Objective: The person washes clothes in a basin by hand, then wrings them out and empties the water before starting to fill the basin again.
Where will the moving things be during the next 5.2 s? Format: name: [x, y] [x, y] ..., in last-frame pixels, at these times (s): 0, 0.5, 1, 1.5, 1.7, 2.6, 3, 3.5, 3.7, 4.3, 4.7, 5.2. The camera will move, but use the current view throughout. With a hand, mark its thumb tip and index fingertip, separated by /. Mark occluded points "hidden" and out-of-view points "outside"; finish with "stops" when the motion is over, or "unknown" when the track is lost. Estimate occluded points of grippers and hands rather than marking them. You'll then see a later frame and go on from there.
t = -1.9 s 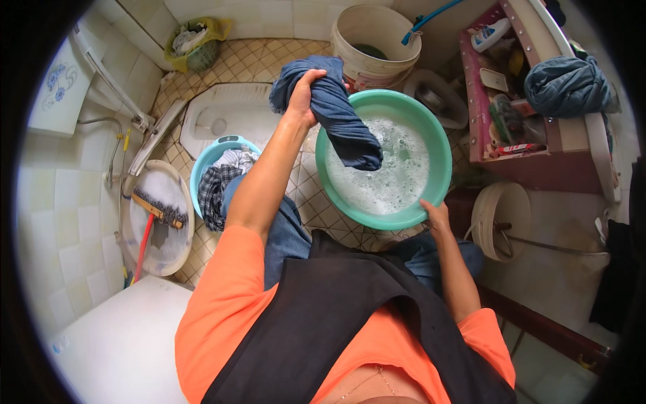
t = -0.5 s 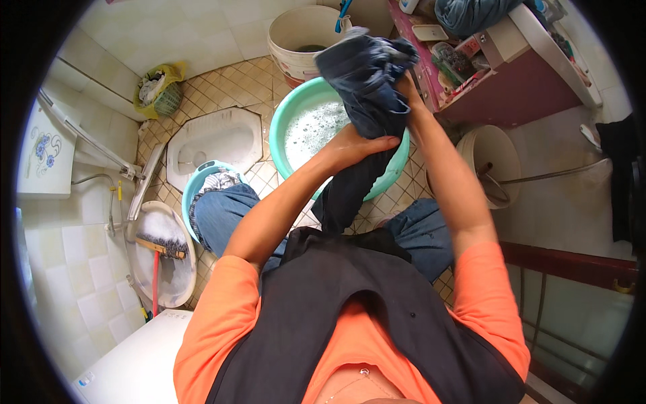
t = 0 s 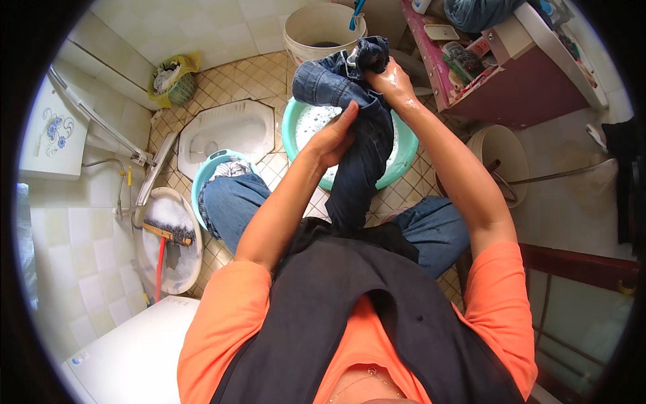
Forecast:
dark blue wet jeans: [363, 116] [368, 116] [375, 122] [351, 140] [341, 131] [385, 146] [377, 155] [366, 141] [366, 128] [393, 143] [398, 168] [403, 164]
left hand: [360, 105]/[381, 118] [326, 104]/[388, 118] [397, 116]/[399, 117] [366, 121]/[374, 129] [330, 103]/[362, 120] [360, 116]/[396, 136] [388, 133]/[392, 138] [356, 112]/[381, 124] [343, 97]/[386, 115] [371, 125]/[402, 133] [413, 162]/[414, 152] [415, 161]/[417, 151]
right hand: [361, 71]/[377, 63] [426, 87]/[380, 70] [366, 71]/[365, 71] [341, 92]/[357, 81] [356, 59]/[346, 69] [406, 80]/[385, 89] [354, 97]/[368, 105] [366, 54]/[356, 68] [416, 57]/[366, 66] [400, 98]/[376, 93] [390, 138]/[362, 131] [390, 130]/[368, 127]

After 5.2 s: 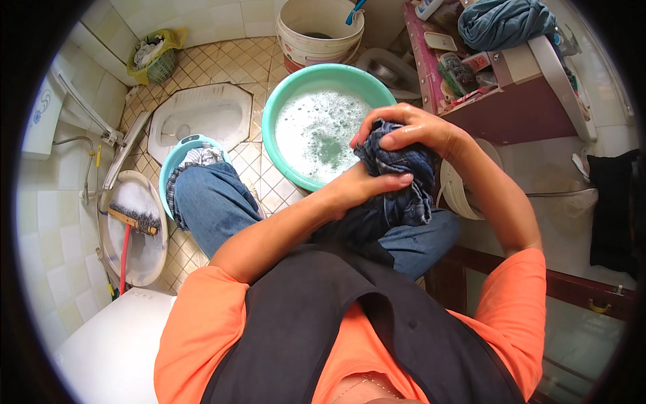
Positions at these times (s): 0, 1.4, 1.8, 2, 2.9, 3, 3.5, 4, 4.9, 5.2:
dark blue wet jeans: [396, 177] [387, 162] [386, 162] [383, 151] [577, 77] [569, 67] [565, 94] stops
green plastic basin: [331, 128] [331, 128] [331, 128] [331, 128] [331, 128] [331, 128] [328, 117] [339, 115] [140, 208] [143, 251]
left hand: [408, 175]/[406, 161] [392, 155]/[385, 145] [388, 153]/[382, 144] [388, 145]/[381, 136] [305, 50]/[305, 41] [265, 68]/[261, 61] [265, 117]/[254, 115] [268, 124]/[259, 115] [126, 249]/[122, 244] [146, 281]/[146, 282]
right hand: [387, 140]/[361, 132] [337, 118]/[339, 113] [334, 117]/[338, 111] [336, 92]/[341, 90] unknown

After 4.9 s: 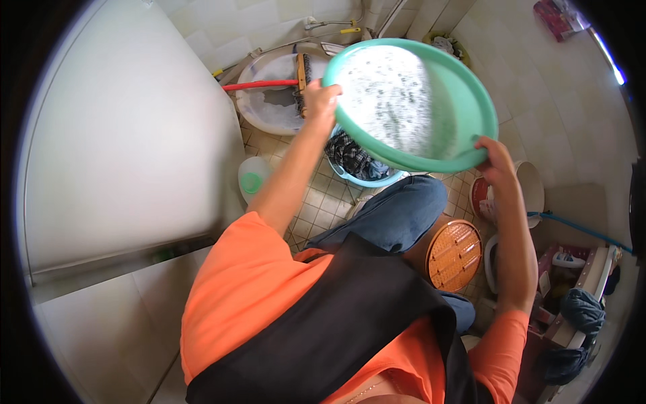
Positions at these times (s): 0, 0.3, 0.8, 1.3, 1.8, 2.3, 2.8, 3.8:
green plastic basin: [409, 105] [335, 107] [319, 120] [321, 110] [317, 84] [289, 59] [270, 26] [532, 173]
left hand: [344, 88]/[341, 82] [273, 112]/[269, 113] [265, 133]/[264, 135] [274, 132]/[275, 133] [290, 129]/[290, 130] [290, 99]/[291, 99] [293, 60]/[298, 62] [511, 164]/[506, 161]
right hand: [479, 142]/[479, 138] [393, 111]/[396, 112] [367, 111]/[372, 112] [361, 86]/[366, 87] [331, 48]/[337, 49] [259, 38]/[262, 27] [286, 29]/[286, 10] [482, 274]/[480, 270]

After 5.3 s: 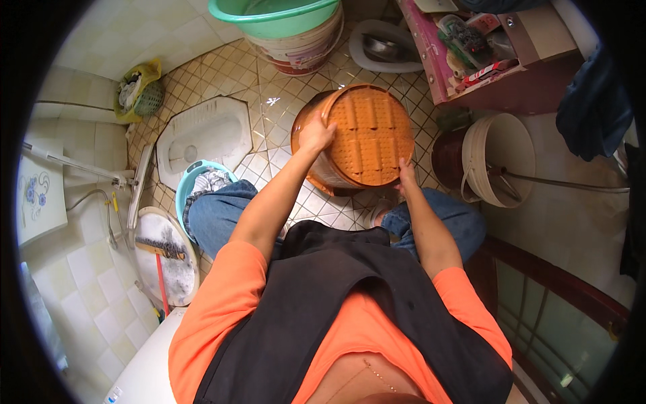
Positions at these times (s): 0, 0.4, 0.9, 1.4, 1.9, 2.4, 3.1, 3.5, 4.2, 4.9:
green plastic basin: [275, 10] [275, 10] [275, 10] [275, 10] [275, 10] [275, 10] [275, 10] [281, 2] [308, 122] [310, 127]
orange-brown foot tub: [355, 139] [365, 139] [388, 138] [394, 129] [400, 127] [386, 121] [298, 118] [309, 132] [295, 175] [290, 142]
left hand: [333, 123]/[317, 113] [341, 123]/[337, 116] [364, 136]/[354, 117] [333, 131]/[325, 127] [354, 142]/[348, 149] [332, 132]/[343, 137] [327, 166]/[329, 163] [328, 191]/[328, 188] [312, 195]/[315, 183] [276, 167]/[276, 171]
right hand: [400, 156]/[402, 158] [414, 159]/[419, 161] [359, 165]/[369, 137] [377, 154]/[388, 127] [397, 156]/[411, 135] [397, 143]/[405, 122] [330, 4]/[339, 17] [318, 2]/[325, 4] [359, 157]/[358, 151] [345, 168]/[354, 170]

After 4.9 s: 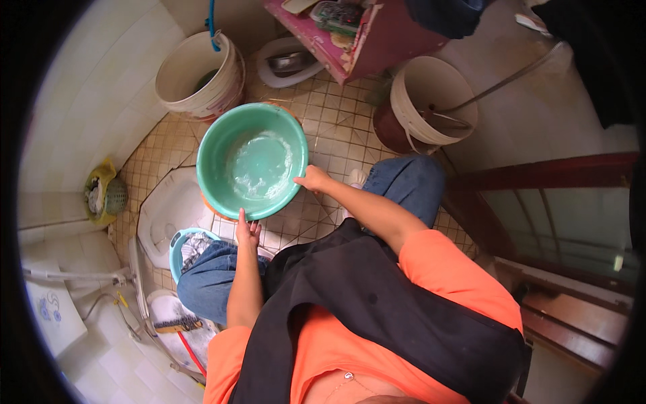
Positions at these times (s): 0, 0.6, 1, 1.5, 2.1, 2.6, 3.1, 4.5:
green plastic basin: [252, 161] [251, 165] [254, 172] [276, 168] [285, 173] [303, 172] [305, 174] [340, 172]
orange-brown foot tub: [242, 182] [284, 150] [302, 158] [333, 157] [341, 162] [378, 153] [376, 152] [433, 178]
black shower head with metal hose: hidden hidden hidden hidden [441, 88] [429, 79] [354, 146] [472, 128]
left hand: [241, 208]/[245, 213] [240, 211]/[240, 208] [228, 235]/[228, 227] [234, 245]/[233, 232] [242, 244]/[242, 232] [254, 231]/[256, 223] [268, 224]/[267, 220] [264, 230]/[265, 224]
right hand: [297, 180]/[307, 179] [437, 117]/[436, 111] [480, 125]/[481, 119] [433, 111]/[438, 108] [532, 83]/[532, 88] [564, 82]/[561, 84] [505, 139]/[506, 130] [461, 144]/[464, 138]

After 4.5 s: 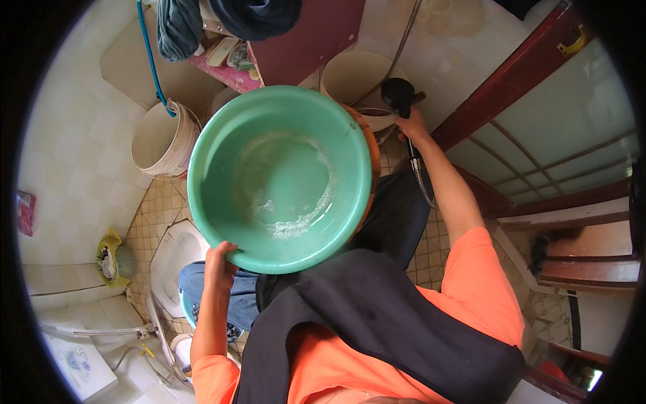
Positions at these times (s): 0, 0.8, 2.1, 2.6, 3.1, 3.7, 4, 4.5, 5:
green plastic basin: [280, 180] [291, 171] [337, 129] [372, 64] [377, 44] [373, 49] [373, 51] [374, 53] [370, 63]
orange-brown foot tub: [369, 157] [386, 163] [419, 185] [372, 131] [368, 105] [362, 108] [362, 111] [349, 111] [351, 119]
black shower head with metal hose: [400, 99] [443, 100] hidden hidden hidden [398, 79] [419, 85] [437, 84] [453, 78]
left hand: [231, 245]/[234, 241] [233, 232]/[236, 231] [253, 165]/[257, 162] [304, 78]/[300, 78] [322, 51]/[314, 50] [305, 54]/[317, 73] [310, 105]/[314, 108] [324, 105]/[328, 107] [338, 144]/[348, 149]
right hand: [394, 118]/[398, 112] [429, 131]/[445, 119] unknown

